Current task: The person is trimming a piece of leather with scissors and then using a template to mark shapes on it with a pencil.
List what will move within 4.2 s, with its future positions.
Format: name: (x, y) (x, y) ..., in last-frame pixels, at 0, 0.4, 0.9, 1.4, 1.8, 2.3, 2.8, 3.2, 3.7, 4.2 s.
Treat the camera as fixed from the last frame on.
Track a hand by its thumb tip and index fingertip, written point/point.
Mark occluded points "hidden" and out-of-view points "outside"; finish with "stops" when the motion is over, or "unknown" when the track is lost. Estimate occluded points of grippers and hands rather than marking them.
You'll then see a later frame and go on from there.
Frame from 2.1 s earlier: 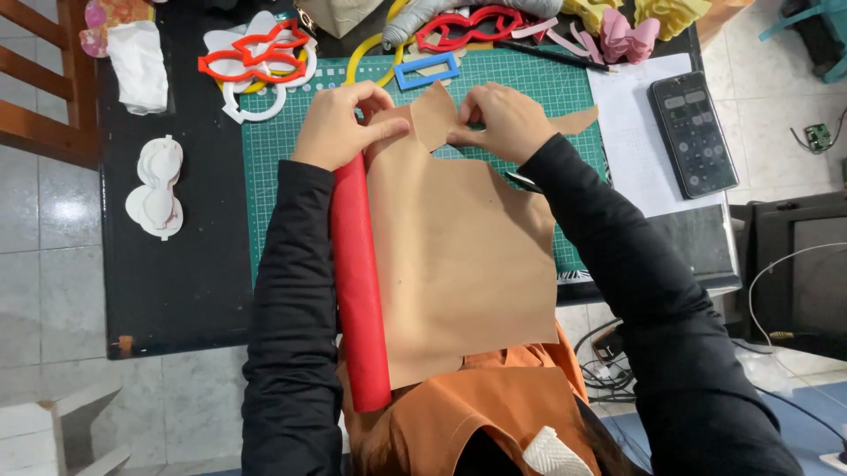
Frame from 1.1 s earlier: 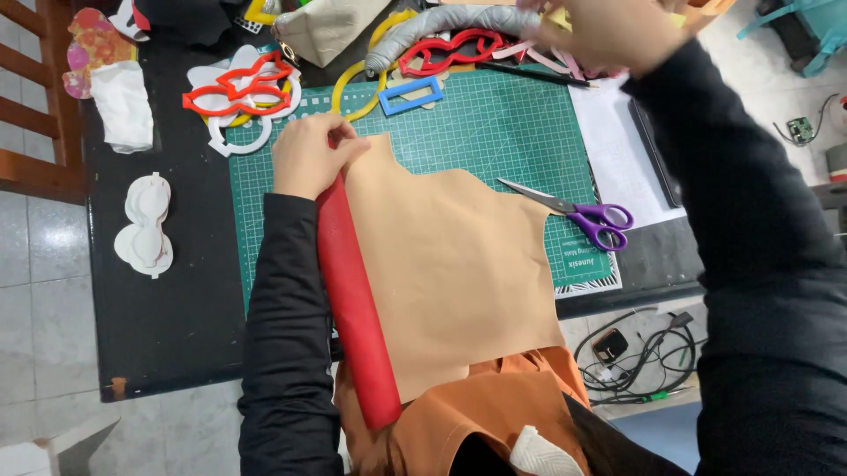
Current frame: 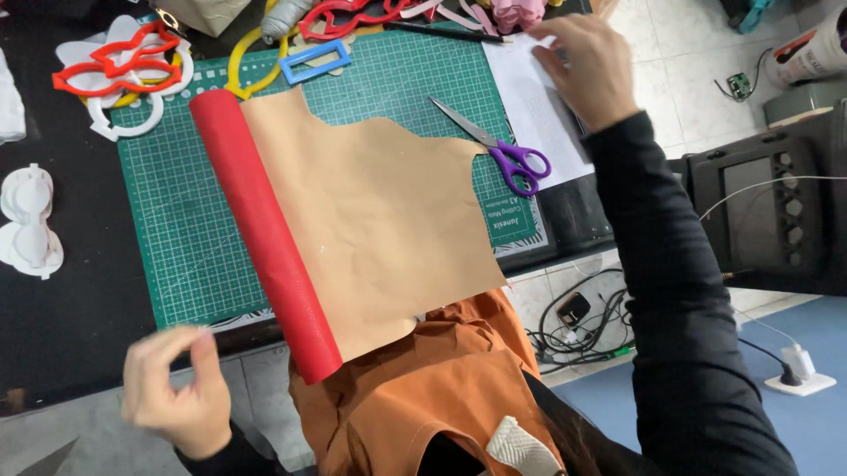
red and tan leather roll: (355, 222) (355, 222) (355, 222) (355, 222) (355, 222) (355, 222) (355, 222) (355, 222) (355, 222) (335, 235)
black pencil: (447, 32) (447, 26) (623, 105) (599, 132) (598, 131) (596, 131) (600, 134) (605, 134) (468, 63) (440, 76)
left hand: (211, 325)/(197, 335) (154, 407)/(179, 445) (147, 308)/(169, 356) (171, 286)/(179, 338) (171, 288)/(179, 339) (171, 287)/(181, 339) (169, 286)/(178, 337) (170, 286)/(179, 336) (165, 298)/(192, 325) (249, 283)/(198, 269)
right hand: (537, 48)/(536, 34) (494, 22)/(491, 3) (562, 102)/(583, 95) (556, 109)/(574, 112) (558, 107)/(575, 113) (559, 106)/(574, 114) (561, 107)/(579, 114) (566, 104)/(583, 109) (497, 85)/(503, 74) (489, 156)/(489, 137)

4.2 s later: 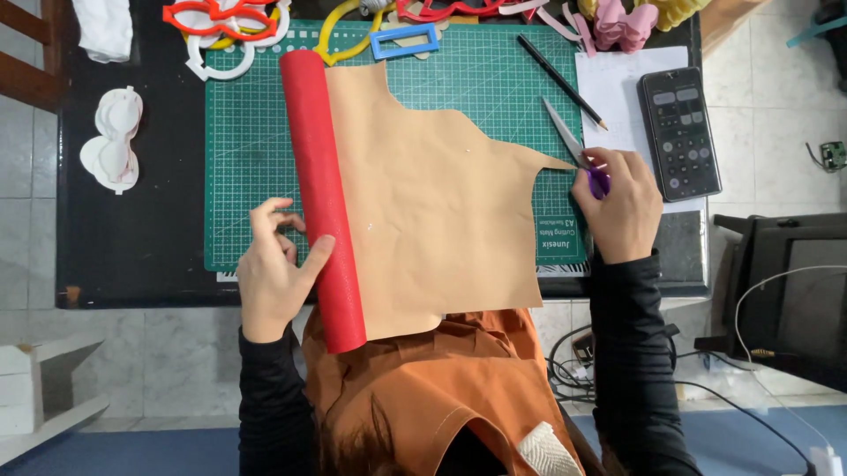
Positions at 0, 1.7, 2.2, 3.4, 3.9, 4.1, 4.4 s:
left hand: (332, 234)/(285, 208) (302, 80)/(305, 96) (275, 77)/(274, 77) outside outside outside (324, 60)/(302, 14)
right hand: (579, 173)/(586, 155) outside (490, 212)/(478, 185) unknown

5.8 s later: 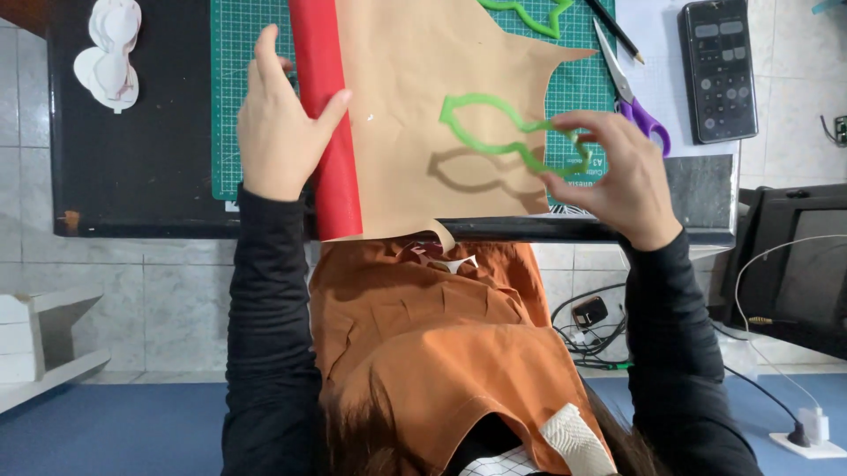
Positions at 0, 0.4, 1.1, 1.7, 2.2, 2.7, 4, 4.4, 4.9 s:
red and tan leather roll: (417, 108) (412, 104) (403, 92) (401, 114) (401, 116) (401, 110) (412, 112) stops
purple-handled scissors: (626, 99) (626, 99) (615, 86) (583, 195) (501, 230) (451, 227) (425, 232) (419, 229) (393, 232)
green rounded bow template: (519, 136) (478, 173) (502, 102) stops
left hand: (343, 94)/(271, 29) (439, 252)/(431, 222) (392, 206)/(425, 219) (397, 228)/(407, 224) (401, 234)/(411, 231) (401, 237)/(412, 228) (397, 235)/(409, 231) (403, 236)/(416, 234) (411, 239)/(420, 233)
right hand: (543, 167)/(556, 118) (508, 190)/(512, 150) (636, 133)/(640, 90) (580, 228)/(609, 199) (528, 260)/(568, 251) (483, 258)/(519, 239) (456, 264)/(492, 237) (453, 263)/(485, 235) (426, 265)/(461, 233)

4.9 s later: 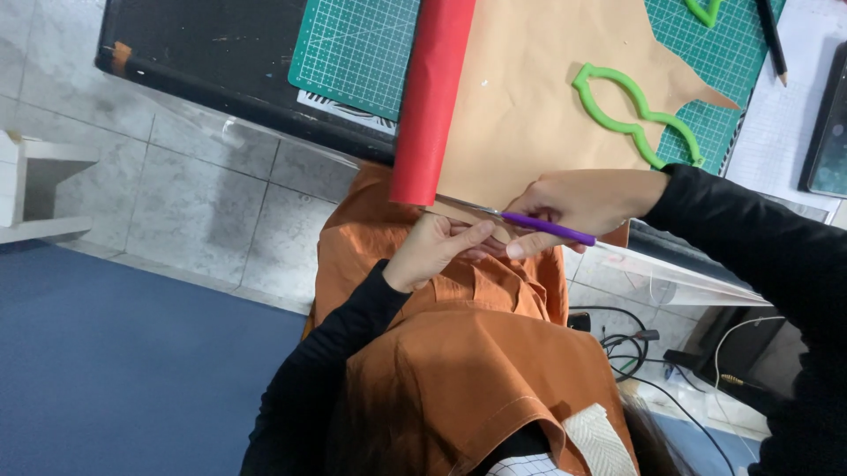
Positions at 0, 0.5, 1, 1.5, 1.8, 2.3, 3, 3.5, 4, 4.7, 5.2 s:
red and tan leather roll: (528, 102) (526, 99) (555, 96) (549, 90) (555, 73) (590, 78) stops
purple-handled scissors: (506, 217) (535, 224) (775, 181) (780, 194) stops
green rounded bow template: (641, 122) (641, 122) (641, 122) (646, 118) (666, 102) (589, 169) (590, 169) (590, 169) (590, 169) (579, 180) (581, 196)
green cutting mat: (528, 37) (528, 37) (528, 37) (528, 37) (528, 37) (528, 37) (528, 37) (526, 63) (545, 70) (567, 73) (567, 73)
left hand: (489, 228)/(494, 224) (442, 233)/(421, 228) (390, 194)/(351, 140) (447, 107)/(415, 21) (444, 86)/(424, 4) (520, 191)/(526, 106) (368, 121)/(317, 54) (341, 118)/(295, 62) (340, 135)/(300, 79) (554, 209)/(563, 144) (536, 216)/(526, 155)
right hand: (511, 259)/(557, 238) (548, 282)/(585, 250) (721, 223)/(771, 191) (674, 175)/(693, 142) (696, 147)/(708, 141) (642, 183)/(645, 166) (676, 219)/(740, 193) (660, 221)/(741, 196) (672, 241)/(746, 213) (615, 218)/(636, 188) (633, 220)/(652, 200)

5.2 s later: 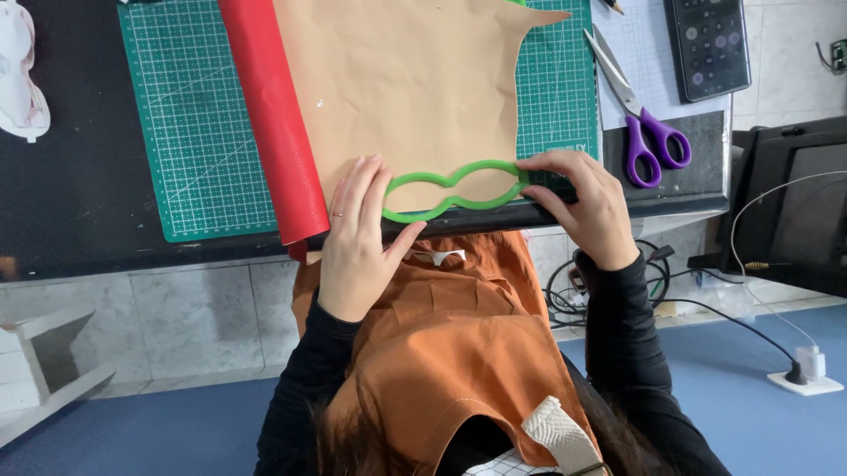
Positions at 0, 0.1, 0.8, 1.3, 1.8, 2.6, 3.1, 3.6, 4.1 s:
black pencil: (614, 5) (614, 5) (614, 5) (614, 5) (614, 5) (614, 5) (558, 79) (505, 147) (455, 200)
left hand: (429, 221)/(389, 169) (428, 220)/(390, 170) (423, 213)/(392, 168) (423, 209)/(392, 168) (424, 209)/(393, 168) (423, 210)/(407, 164) (421, 216)/(412, 165) (427, 217)/(416, 172) (425, 216)/(415, 172)
right hand: (524, 186)/(530, 161) (524, 186)/(530, 161) (522, 190)/(531, 163) (523, 186)/(535, 162) (524, 185)/(536, 160) (530, 187)/(531, 160) outside (451, 177)/(475, 157) (407, 195)/(432, 187)

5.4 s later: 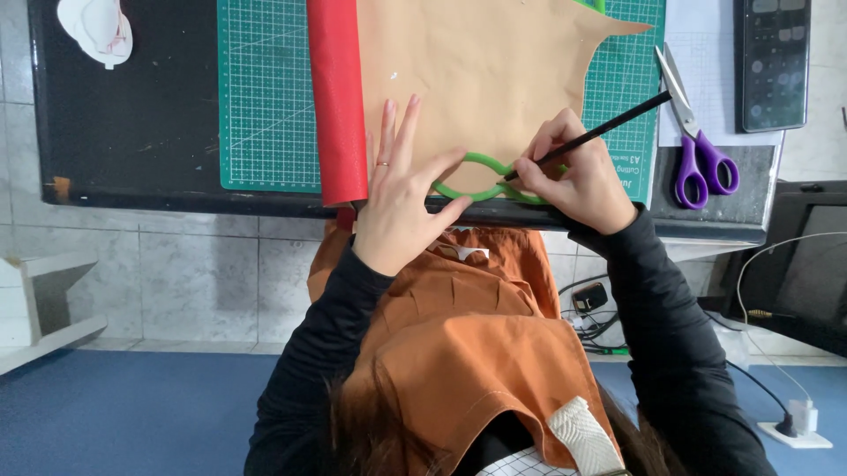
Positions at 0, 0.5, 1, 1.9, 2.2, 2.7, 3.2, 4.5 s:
black pencil: (586, 136) (600, 132) (526, 182) (583, 215) (602, 184) (647, 190) (658, 203) (669, 156)
right hand: (520, 166)/(540, 158) (534, 161)/(554, 152) (460, 181)/(485, 173) (520, 183)/(545, 189) (533, 174)/(559, 175) (575, 169)/(599, 175) (594, 180)/(610, 183) (593, 173)/(612, 168)

